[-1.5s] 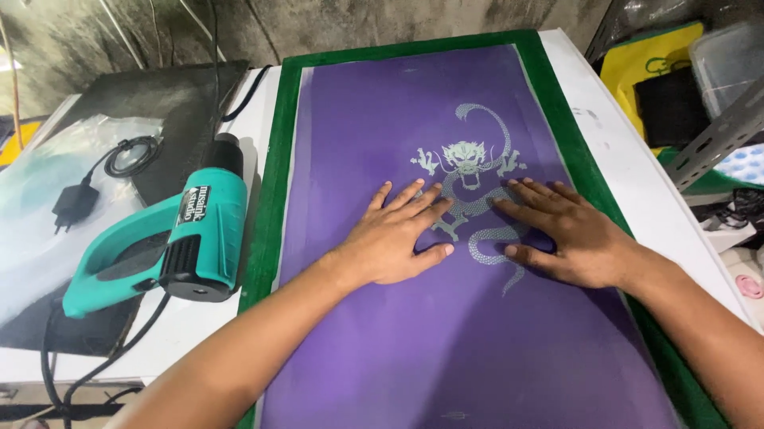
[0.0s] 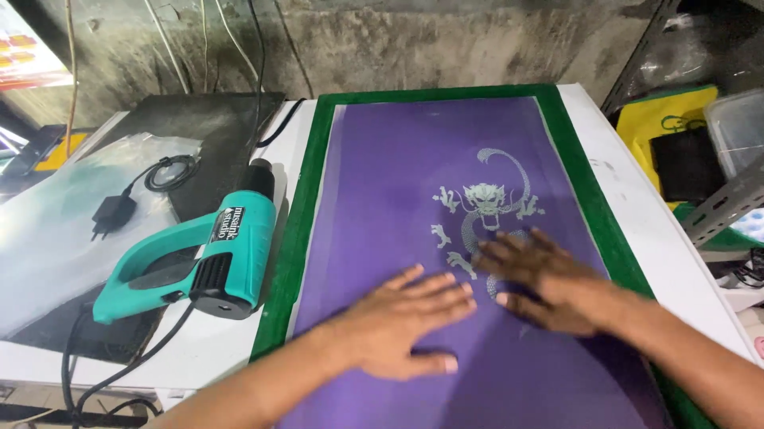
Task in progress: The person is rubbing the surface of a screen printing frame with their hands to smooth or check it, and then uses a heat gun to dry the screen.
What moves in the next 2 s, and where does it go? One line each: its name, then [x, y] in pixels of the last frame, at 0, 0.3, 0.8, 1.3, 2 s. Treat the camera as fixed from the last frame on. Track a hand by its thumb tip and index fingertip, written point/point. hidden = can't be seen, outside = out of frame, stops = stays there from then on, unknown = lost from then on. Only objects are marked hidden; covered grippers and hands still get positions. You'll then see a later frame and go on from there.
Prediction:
left hand: [458, 363]/[476, 303] [390, 217]/[369, 180] [485, 268]/[483, 225] [439, 210]/[419, 169] [442, 207]/[419, 158]
right hand: [500, 299]/[472, 254] [547, 190]/[574, 154] [486, 234]/[481, 208] [492, 239]/[490, 208] [516, 226]/[520, 196]

